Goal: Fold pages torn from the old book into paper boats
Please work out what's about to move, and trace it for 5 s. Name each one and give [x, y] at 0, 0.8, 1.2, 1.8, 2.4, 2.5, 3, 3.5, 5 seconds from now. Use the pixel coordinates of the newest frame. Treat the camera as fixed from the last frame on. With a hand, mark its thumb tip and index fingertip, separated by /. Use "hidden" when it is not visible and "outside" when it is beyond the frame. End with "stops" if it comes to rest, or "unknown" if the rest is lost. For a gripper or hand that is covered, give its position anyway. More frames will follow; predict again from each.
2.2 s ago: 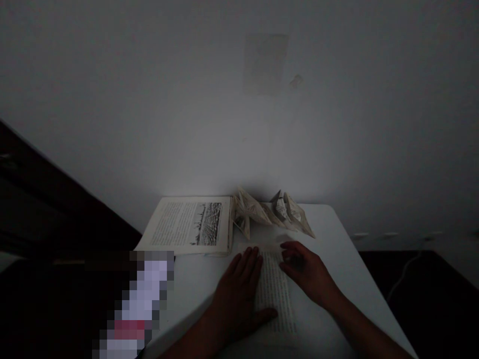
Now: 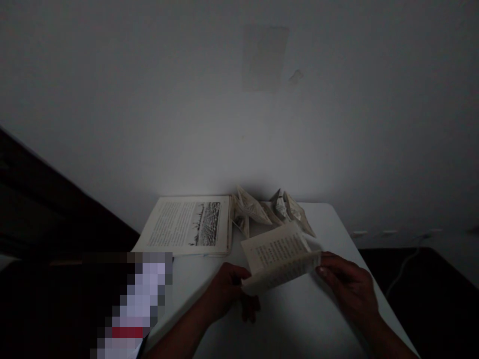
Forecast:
torn printed book page: [280, 259] [278, 306] [270, 309] [270, 297] [272, 297] [272, 298] [274, 304] [274, 303] [271, 301]
left hand: [261, 296]/[259, 304] [255, 266]/[264, 264] [269, 285]/[269, 277] [260, 270]/[264, 269] [262, 270]/[263, 267] [262, 271]/[263, 268] [261, 268]/[263, 270] [257, 267]/[261, 270] [255, 267]/[254, 260]
right hand: [319, 271]/[317, 267] [306, 282]/[308, 288] [296, 285]/[296, 289] [288, 273]/[284, 272] [289, 271]/[286, 271] [289, 271]/[286, 270] [287, 269]/[284, 271] [279, 261]/[283, 272] [283, 263]/[280, 267]

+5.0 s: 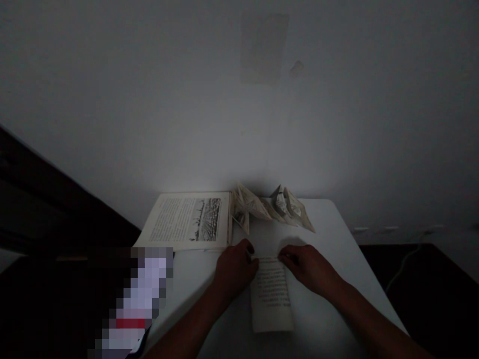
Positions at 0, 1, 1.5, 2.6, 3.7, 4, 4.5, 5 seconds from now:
torn printed book page: [270, 294] [271, 294] [270, 293] [269, 294] [271, 296] [276, 293] [277, 308] [276, 312]
left hand: [255, 261]/[253, 255] [255, 261]/[254, 257] [256, 261]/[254, 257] [256, 261]/[254, 256] [257, 263]/[254, 260] [260, 264]/[251, 263] [271, 269]/[274, 270] [272, 270]/[273, 273]
right hand: [282, 258]/[279, 262] [282, 261]/[281, 264] [285, 269]/[279, 259] [290, 291]/[281, 261] [298, 331]/[285, 262] [290, 264]/[287, 266] [281, 272]/[279, 270] [281, 272]/[280, 268]

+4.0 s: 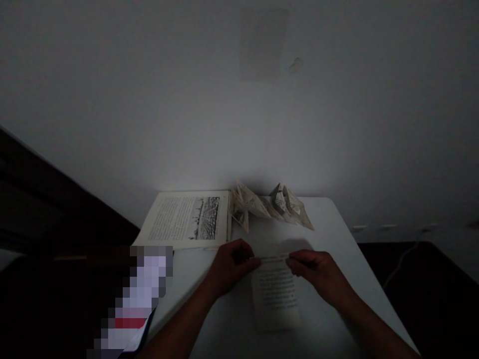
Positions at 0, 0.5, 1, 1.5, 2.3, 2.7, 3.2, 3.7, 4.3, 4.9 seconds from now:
torn printed book page: [275, 291] [275, 305] [274, 309] [277, 301] [280, 289] [282, 288] [265, 273] [263, 266] [267, 271] [269, 272]
left hand: [259, 263]/[250, 262] [270, 267]/[272, 268] [270, 269]/[272, 271] [269, 267]/[271, 266] [266, 262]/[267, 263] [260, 266]/[258, 261] [258, 274]/[265, 262] [255, 277]/[262, 262] [247, 282]/[260, 261] [255, 296]/[259, 262]
right hand: [288, 262]/[285, 264] [280, 270]/[277, 268] [280, 270]/[278, 266] [280, 270]/[279, 270] [283, 266]/[280, 267] [282, 268]/[278, 270] [273, 270]/[265, 261] [271, 280]/[259, 263] [272, 290]/[269, 258] [284, 300]/[290, 249]

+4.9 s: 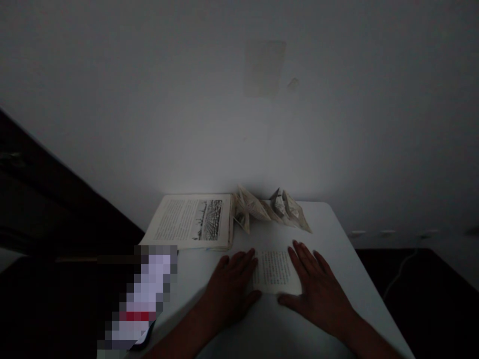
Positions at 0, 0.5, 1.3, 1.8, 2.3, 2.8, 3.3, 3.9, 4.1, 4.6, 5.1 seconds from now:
torn printed book page: [269, 272] [270, 270] [272, 265] [273, 267] [270, 267] [269, 266] [271, 268] [271, 259] [271, 256] [270, 253] [270, 252]
left hand: [255, 295]/[260, 263] [258, 290]/[259, 268] [250, 281]/[260, 267] [256, 272]/[260, 270] [247, 263]/[250, 265] [247, 261]/[248, 261] [253, 271]/[255, 273] [252, 273]/[255, 265] [253, 270]/[254, 266] [253, 265]/[252, 268] [254, 264]/[253, 268]
right hand: [283, 299]/[289, 251] [286, 289]/[281, 260] [289, 280]/[281, 277] [290, 283]/[284, 268] [290, 294]/[279, 285] [288, 299]/[278, 295] [288, 298]/[280, 292] [290, 292]/[285, 288] [291, 286]/[287, 284] [291, 280]/[290, 281] [290, 271]/[291, 281]

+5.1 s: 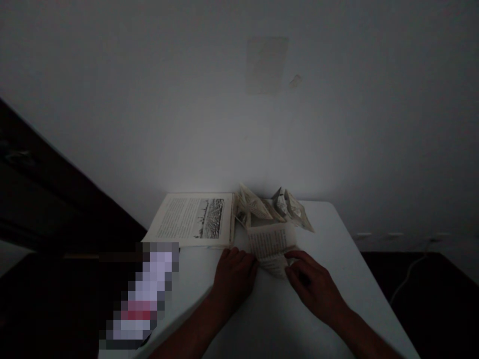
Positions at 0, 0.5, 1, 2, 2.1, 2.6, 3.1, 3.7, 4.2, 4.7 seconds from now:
left hand: [256, 263]/[254, 267] [266, 273]/[269, 270] [269, 290]/[277, 272] [270, 291]/[276, 270] [271, 291]/[276, 270] [271, 292]/[276, 270] [270, 292]/[276, 270] [270, 290]/[269, 267] [270, 289]/[266, 264] [271, 289]/[265, 263]

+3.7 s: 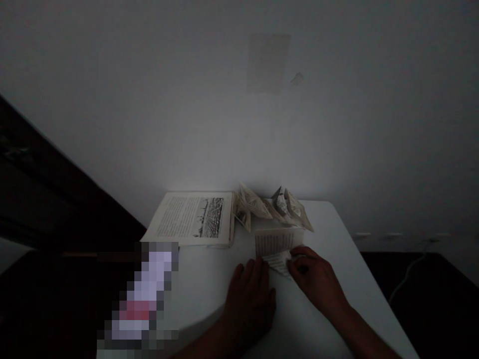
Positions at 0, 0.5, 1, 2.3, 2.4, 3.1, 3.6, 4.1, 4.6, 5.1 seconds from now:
right hand: [290, 262]/[293, 276] [290, 262]/[293, 276] [291, 262]/[293, 276] [290, 262]/[293, 276] [291, 262]/[293, 277] [291, 262]/[293, 276] [290, 263]/[293, 276] [291, 262]/[292, 274] [290, 261]/[294, 267] [276, 265]/[288, 258]

